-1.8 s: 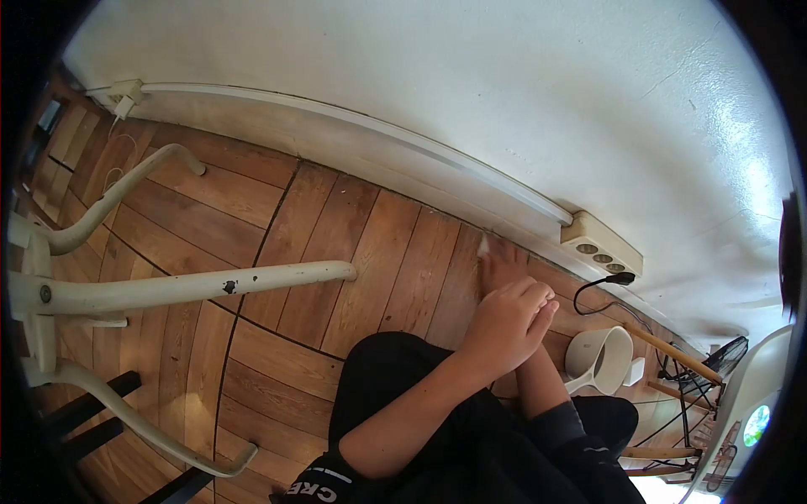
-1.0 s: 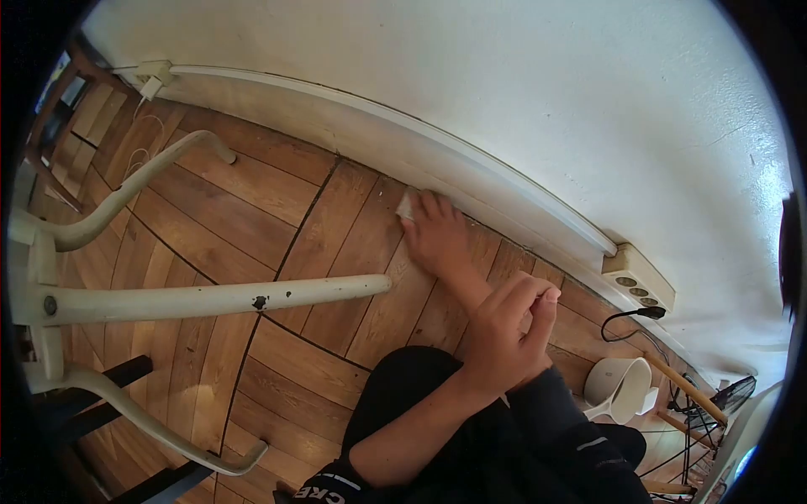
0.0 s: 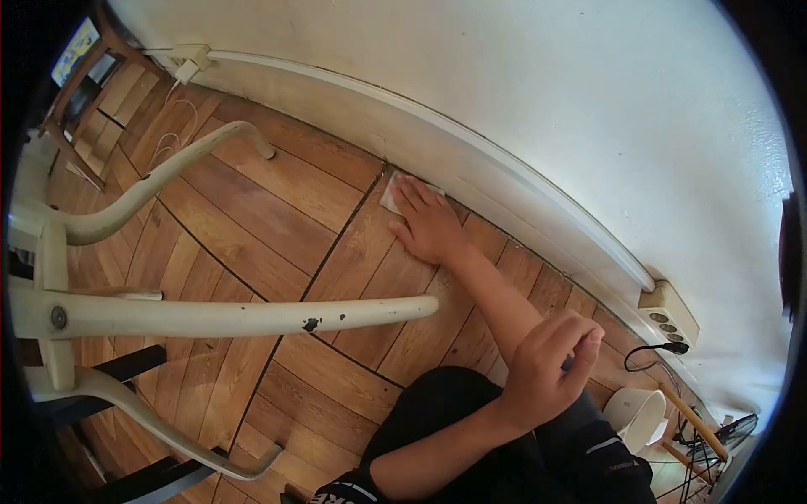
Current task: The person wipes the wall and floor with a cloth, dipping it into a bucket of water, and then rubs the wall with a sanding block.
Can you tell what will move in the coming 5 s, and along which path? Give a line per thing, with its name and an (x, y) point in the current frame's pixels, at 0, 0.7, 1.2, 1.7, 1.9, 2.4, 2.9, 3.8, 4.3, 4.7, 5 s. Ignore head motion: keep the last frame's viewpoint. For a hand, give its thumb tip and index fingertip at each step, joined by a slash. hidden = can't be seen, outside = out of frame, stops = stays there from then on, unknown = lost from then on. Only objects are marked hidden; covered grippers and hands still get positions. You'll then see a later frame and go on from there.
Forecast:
small folded grey-white cleaning cloth: (403, 195) (389, 183) (436, 216) (387, 184) (415, 201) (403, 195) (432, 214) (455, 229) (397, 193) (424, 216) (462, 233)
left hand: (595, 332)/(596, 331) (599, 334)/(599, 334) (592, 332)/(590, 335) (506, 331)/(541, 316) (513, 338)/(549, 323) (526, 340)/(560, 329) (519, 342)/(556, 329) (524, 345)/(561, 336) (522, 339)/(559, 331) (527, 341)/(563, 333) (540, 353)/(573, 347)
right hand: (395, 222)/(399, 183) (374, 213)/(385, 170) (424, 242)/(434, 198) (374, 210)/(385, 171) (404, 230)/(414, 186) (391, 222)/(402, 180) (419, 243)/(429, 198) (444, 257)/(453, 210) (386, 222)/(395, 179) (416, 245)/(421, 200) (450, 266)/(457, 218)

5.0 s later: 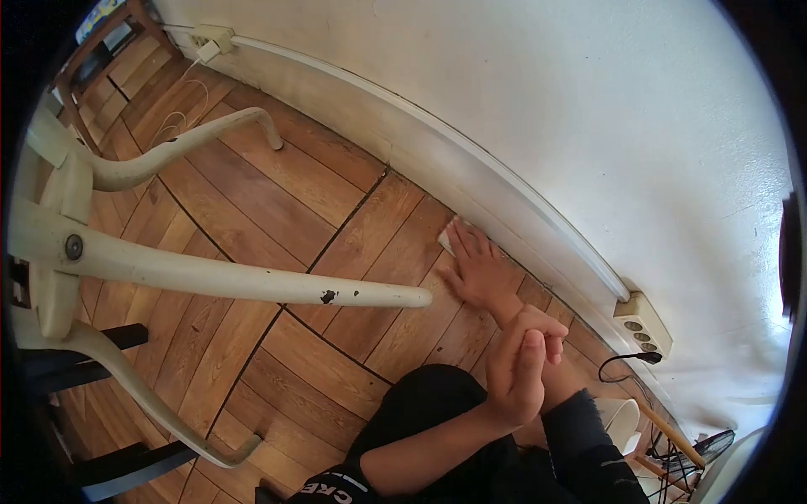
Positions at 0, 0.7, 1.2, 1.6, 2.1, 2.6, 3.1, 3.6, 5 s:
small folded grey-white cleaning cloth: (454, 238) (415, 229) (415, 211) (405, 202) (477, 260) (394, 200) (408, 220) (406, 205) (376, 197)
left hand: (533, 331)/(559, 330) (514, 317)/(544, 314) (518, 321)/(550, 321) (512, 315)/(543, 314) (528, 332)/(558, 329) (510, 314)/(542, 312) (525, 330)/(555, 328) (515, 323)/(547, 321) (511, 314)/(543, 313)
right hand: (440, 268)/(451, 224) (409, 256)/(414, 214) (404, 230)/(414, 197) (395, 224)/(405, 189) (465, 280)/(473, 245) (383, 223)/(388, 189) (396, 241)/(403, 204) (390, 224)/(403, 190) (367, 221)/(375, 186)

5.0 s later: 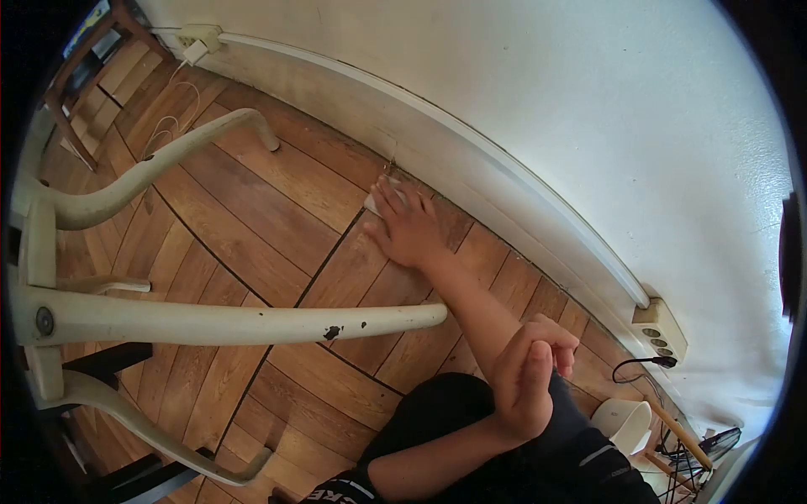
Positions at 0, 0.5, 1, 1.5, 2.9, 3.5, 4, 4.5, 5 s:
small folded grey-white cleaning cloth: (382, 199) (522, 287) (399, 193) (510, 275) hidden (586, 380) (553, 362) (527, 350) (527, 339)
left hand: (537, 345)/(569, 340) (552, 369)/(584, 360) (543, 349)/(575, 343) (593, 360)/(608, 365) (612, 345)/(611, 357) (601, 318)/(602, 329) (585, 298)/(591, 309) (569, 279)/(579, 291) (564, 284)/(576, 295)
right hand: (372, 226)/(380, 187) (503, 305)/(520, 268) (384, 218)/(404, 178) (495, 294)/(512, 258) (561, 348)/(569, 329) (612, 372)/(596, 357) (570, 356)/(564, 335) (561, 345)/(558, 328) (508, 357)/(517, 327)

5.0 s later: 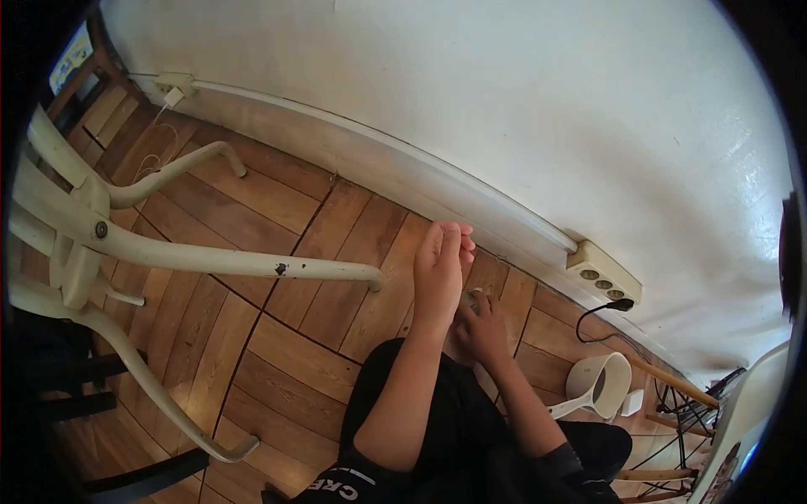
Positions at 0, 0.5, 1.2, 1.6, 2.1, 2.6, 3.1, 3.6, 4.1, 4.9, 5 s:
small folded grey-white cleaning cloth: (472, 304) (427, 204) (348, 161) (463, 222) (397, 185) (433, 195) (415, 180) (374, 154) (498, 225) (518, 235) (536, 249)
left hand: (455, 222)/(471, 231) (449, 225)/(469, 231) (416, 227)/(438, 230) (442, 237)/(464, 241) (434, 232)/(457, 235) (431, 233)/(453, 234) (443, 235)/(464, 238) (420, 235)/(444, 237) unknown
right hand: (457, 323)/(460, 295) (444, 233)/(422, 217) (363, 187)/(338, 168) (462, 253)/(449, 228) (405, 211)/(384, 189) (437, 224)/(420, 195) (417, 216)/(404, 180) (384, 184)/(365, 153) (472, 249)/(489, 221) (488, 237)/(512, 220) (506, 243)/(540, 236)

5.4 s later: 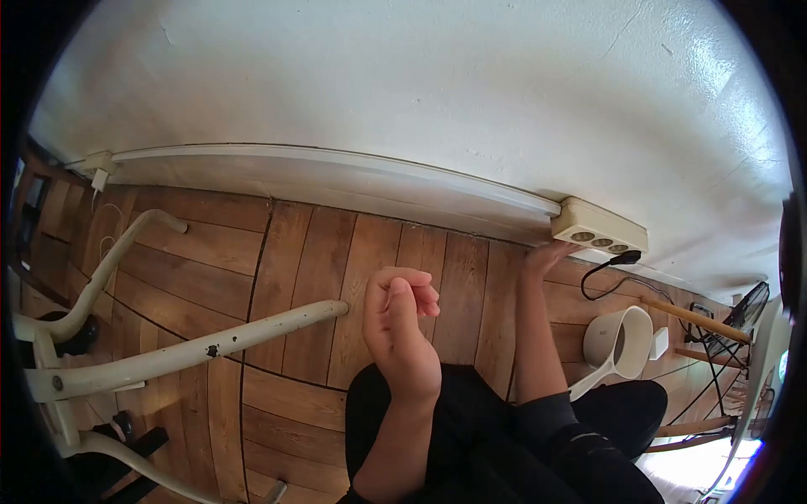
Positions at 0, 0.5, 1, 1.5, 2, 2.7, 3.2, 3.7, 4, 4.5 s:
small folded grey-white cleaning cloth: hidden hidden hidden hidden hidden (501, 232) (421, 217) (495, 304) (504, 288) (505, 331)
left hand: (397, 279)/(424, 277) (419, 275)/(462, 272) (437, 285)/(475, 286) (438, 278)/(476, 282) (424, 280)/(463, 282) (426, 276)/(465, 276) (384, 275)/(430, 273) (423, 285)/(463, 284) (439, 285)/(478, 287) (461, 289)/(495, 293)
right hand: (571, 228)/(585, 230) (532, 233)/(535, 228) (582, 245)/(578, 240) (531, 224)/(547, 237) (544, 239)/(569, 235) (516, 252)/(508, 228) (455, 207)/(441, 206) (492, 324)/(508, 290) (474, 312)/(501, 275) (471, 360)/(499, 317)

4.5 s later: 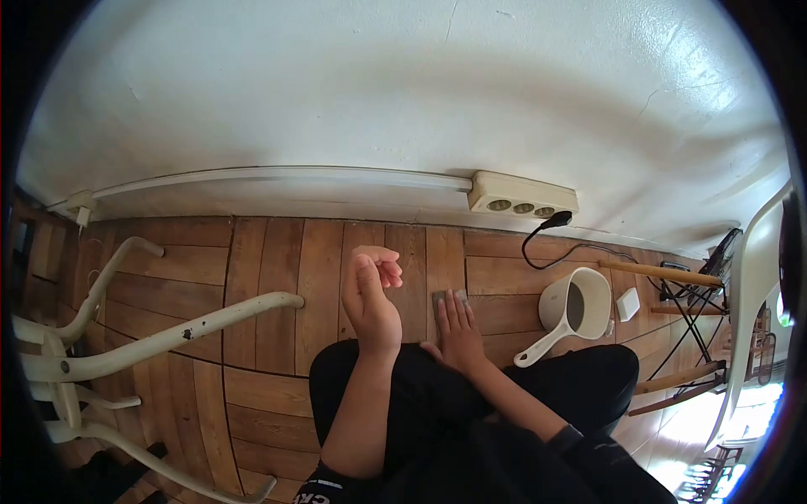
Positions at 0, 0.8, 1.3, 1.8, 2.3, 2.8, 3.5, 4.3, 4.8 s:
small folded grey-white cleaning cloth: (450, 306) hidden hidden (392, 296) (388, 293) hidden hidden (310, 241) hidden
left hand: (358, 254)/(394, 256) (313, 247)/(351, 248) (314, 317)/(343, 348) (495, 413)/(462, 400) (499, 400)/(468, 390) (490, 395)/(460, 385) (469, 398)/(445, 390) (457, 395)/(431, 387) (448, 395)/(422, 385)

